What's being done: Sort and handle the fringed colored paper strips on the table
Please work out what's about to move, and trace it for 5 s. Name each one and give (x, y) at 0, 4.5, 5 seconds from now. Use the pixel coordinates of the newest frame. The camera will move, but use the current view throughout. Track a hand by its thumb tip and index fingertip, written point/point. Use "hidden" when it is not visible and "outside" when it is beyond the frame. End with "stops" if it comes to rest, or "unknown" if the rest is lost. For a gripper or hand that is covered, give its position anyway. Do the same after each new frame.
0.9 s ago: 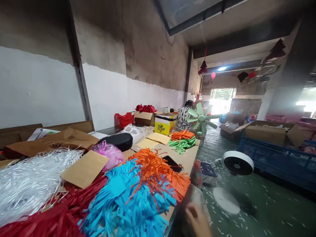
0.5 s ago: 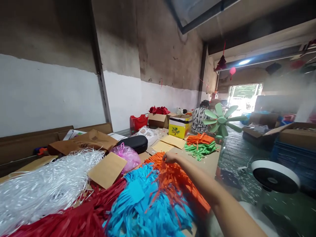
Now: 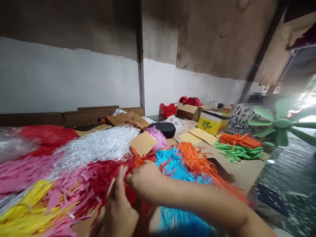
orange fringed paper strip: (140, 162) outside outside
left hand: (128, 190)/(117, 169) outside outside
right hand: (132, 188)/(130, 185) (137, 231)/(137, 233) outside

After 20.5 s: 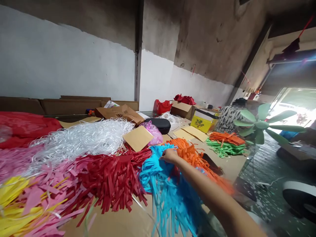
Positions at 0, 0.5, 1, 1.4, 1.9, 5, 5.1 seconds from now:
blue fringed paper strip: (163, 165) (162, 163) (166, 159) (168, 152) (160, 162) outside outside
right hand: (158, 152)/(161, 152) (156, 146)/(165, 152) (165, 146)/(167, 152) (177, 137)/(174, 137) (162, 162)/(160, 156) (130, 236)/outside (129, 234)/outside

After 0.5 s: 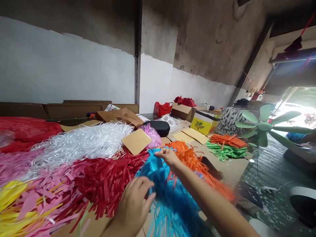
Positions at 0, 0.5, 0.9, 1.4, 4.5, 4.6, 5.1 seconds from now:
blue fringed paper strip: (159, 167) (163, 163) (166, 156) (156, 167) outside outside outside
left hand: (151, 194)/(153, 191) (151, 158)/(154, 157) (152, 159)/(153, 155) unknown
right hand: (153, 149)/(162, 156) (162, 150)/(164, 156) (174, 141)/(171, 140) (158, 166)/(156, 160) outside outside outside

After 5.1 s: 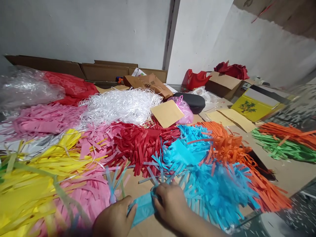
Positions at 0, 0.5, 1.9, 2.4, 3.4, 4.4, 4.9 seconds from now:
blue fringed paper strip: (144, 207) (147, 203) (139, 201) (144, 198) (145, 206) stops
left hand: (131, 203)/(131, 208) (142, 222)/(142, 209) (125, 199)/(125, 209) (135, 206)/(135, 203) (130, 212)/(131, 215) (141, 205)/(143, 208) (128, 214)/(139, 213)
right hand: (156, 198)/(157, 199) (157, 214)/(157, 214) (149, 191)/(156, 192) (153, 194)/(154, 195) (159, 199)/(161, 198) (151, 198)/(155, 198) (153, 199)/(155, 199)

